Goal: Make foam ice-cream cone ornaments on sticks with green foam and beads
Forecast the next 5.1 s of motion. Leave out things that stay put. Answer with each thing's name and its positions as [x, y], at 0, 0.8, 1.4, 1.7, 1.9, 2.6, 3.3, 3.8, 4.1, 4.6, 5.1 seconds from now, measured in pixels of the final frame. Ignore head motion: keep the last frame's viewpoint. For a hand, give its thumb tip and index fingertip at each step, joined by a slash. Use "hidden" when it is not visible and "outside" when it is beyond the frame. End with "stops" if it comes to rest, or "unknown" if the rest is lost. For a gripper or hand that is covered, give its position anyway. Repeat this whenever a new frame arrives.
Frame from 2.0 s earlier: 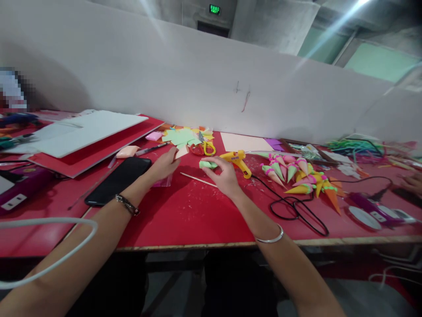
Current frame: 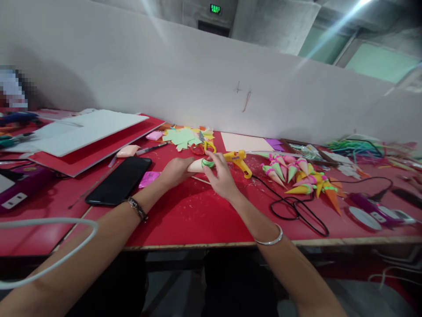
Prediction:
peach foam cone: [195, 166] [193, 171] [185, 158] [185, 159] [185, 160] [189, 166] [190, 171] [192, 170] [192, 171] [190, 170] [189, 170]
green foam swirl: [207, 164] [204, 170] [192, 150] [191, 150] [189, 150] [188, 152] [194, 165] [195, 164] [195, 165] [199, 170] [195, 169]
left hand: [197, 171]/[192, 169] [204, 179]/[202, 176] [198, 164]/[189, 167] [196, 164]/[189, 166] [198, 163]/[191, 166] [198, 166]/[194, 173] [205, 173]/[201, 173] [204, 170]/[197, 172] [205, 173]/[199, 169] [203, 177]/[197, 171] [201, 171]/[198, 168]
right hand: [206, 166]/[204, 152] [196, 178]/[201, 151] [217, 162]/[213, 151] [210, 164]/[206, 156] [209, 163]/[205, 163] [208, 164]/[204, 172] [199, 173]/[198, 168] [200, 172]/[203, 170] [206, 166]/[207, 175] [206, 171]/[198, 170] [208, 170]/[199, 168]

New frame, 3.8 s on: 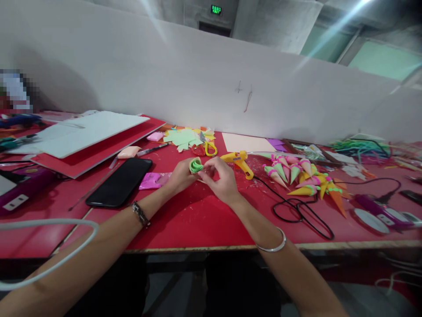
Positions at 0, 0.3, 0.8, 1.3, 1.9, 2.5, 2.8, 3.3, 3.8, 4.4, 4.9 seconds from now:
green foam swirl: [196, 166] [196, 166] [199, 172] [196, 171] [201, 172] [201, 167] [201, 165] [199, 158] [188, 160] [197, 165] [196, 162]
left hand: [204, 171]/[197, 173] [206, 175]/[200, 170] [204, 178]/[198, 173] [201, 172]/[199, 169] [201, 178]/[201, 176] [203, 180]/[201, 181] [204, 178]/[201, 182] [206, 172]/[202, 182] [205, 170]/[200, 176] [203, 175]/[197, 182] [203, 173]/[199, 179]
right hand: [201, 173]/[203, 171] [206, 168]/[207, 176] [207, 172]/[199, 171] [209, 171]/[200, 169] [196, 182]/[194, 163] [197, 176]/[197, 162] [199, 174]/[198, 158] [209, 165]/[202, 155] [208, 166]/[202, 167] [210, 170]/[200, 159] [213, 167]/[206, 164]

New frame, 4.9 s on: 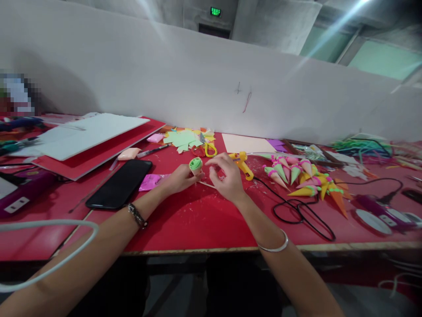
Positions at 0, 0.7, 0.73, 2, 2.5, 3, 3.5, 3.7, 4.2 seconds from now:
peach foam cone: [196, 172] [195, 170] [195, 170] [191, 162] [194, 163] [189, 161] [188, 176] [191, 193] [187, 186]
green foam swirl: [196, 164] [194, 162] [194, 162] [191, 148] [200, 155] [193, 152] [194, 166] [199, 179] [194, 178]
left hand: [203, 175]/[199, 181] [202, 173]/[197, 179] [202, 173]/[198, 179] [203, 170]/[199, 177] [199, 173]/[192, 173] [198, 170]/[189, 176] [196, 184]/[179, 200] [194, 184]/[179, 200] [165, 191]/[164, 175]
right hand: [212, 168]/[205, 165] [212, 163]/[209, 163] [211, 164]/[209, 164] [203, 174]/[204, 174] [203, 172]/[202, 177] [207, 168]/[211, 175] [209, 166]/[209, 173] [211, 165]/[212, 167] [212, 166]/[214, 166]

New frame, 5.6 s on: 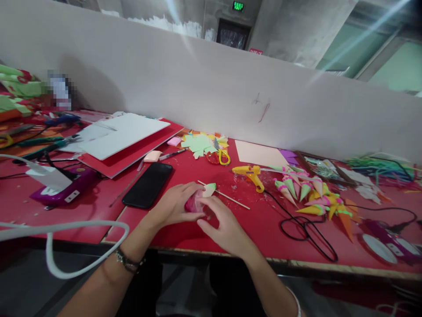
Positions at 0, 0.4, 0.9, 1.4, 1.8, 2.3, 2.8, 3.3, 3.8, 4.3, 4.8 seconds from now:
small clear bag of pink material: [194, 203] [195, 205] [195, 207] [195, 211] [198, 204] [203, 204] [198, 211] [180, 187] [175, 194] stops
small pink bead: hidden hidden hidden hidden hidden hidden hidden [210, 199] [206, 201] [207, 203] [215, 207]
left hand: [204, 215]/[205, 192] [203, 212]/[208, 194] [196, 191]/[189, 202] [198, 196]/[187, 205] [195, 187]/[192, 196] [197, 186]/[201, 193] [198, 189]/[192, 200] [175, 181]/[174, 178] [209, 201]/[215, 193] [209, 205]/[208, 207] [212, 205]/[208, 212]
right hand: [200, 222]/[196, 202] [198, 217]/[190, 210] [197, 216]/[191, 201] [192, 226]/[186, 216] [201, 214]/[197, 210] [196, 220]/[191, 207] [195, 225]/[190, 221] [213, 202]/[210, 194] [206, 208]/[203, 196] [207, 207]/[200, 199] [209, 209]/[207, 209]

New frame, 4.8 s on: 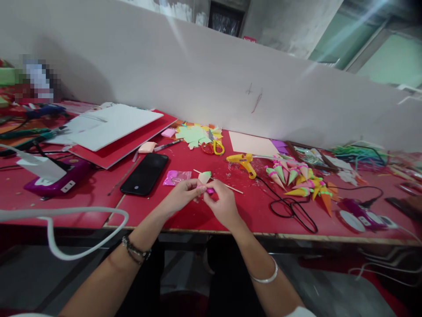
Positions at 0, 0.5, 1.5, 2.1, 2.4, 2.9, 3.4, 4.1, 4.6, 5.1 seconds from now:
small pink bead: [210, 190] [224, 183] [214, 185] [219, 184] [221, 183] [219, 184] [217, 182] [218, 182] [225, 183] [222, 183]
small pink bead: hidden hidden [194, 174] [191, 176] [188, 177] [184, 179] [183, 181] [180, 180] stops
left hand: [208, 188]/[204, 195] [191, 170]/[190, 181] [196, 176]/[198, 169] [192, 174]/[196, 171] [193, 177]/[197, 169] [191, 173]/[189, 175] [192, 174]/[187, 181] [181, 167]/[182, 185] [182, 167]/[181, 180] [185, 168]/[184, 181]
right hand: [205, 192]/[204, 192] [225, 176]/[217, 179] [216, 184]/[210, 179] [221, 179]/[216, 182] [223, 178]/[220, 179] [220, 180]/[217, 179] [220, 180]/[217, 177] [220, 181]/[217, 176] [227, 178]/[221, 178] [218, 182]/[218, 178]

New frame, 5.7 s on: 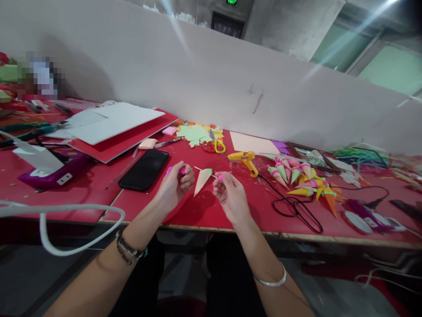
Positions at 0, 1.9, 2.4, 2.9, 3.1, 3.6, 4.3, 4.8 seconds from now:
peach foam cone: [202, 180] [202, 180] [202, 180] [202, 176] [204, 175] [202, 171] [199, 168] [199, 169]
small pink bead: [220, 178] hidden hidden [270, 167] [230, 164] [227, 157] [221, 158] [220, 159]
left hand: [188, 162]/[185, 175] [189, 168]/[186, 177] [190, 168]/[187, 178] [206, 179]/[210, 181] [211, 177]/[202, 179] [207, 176]/[205, 169] stops

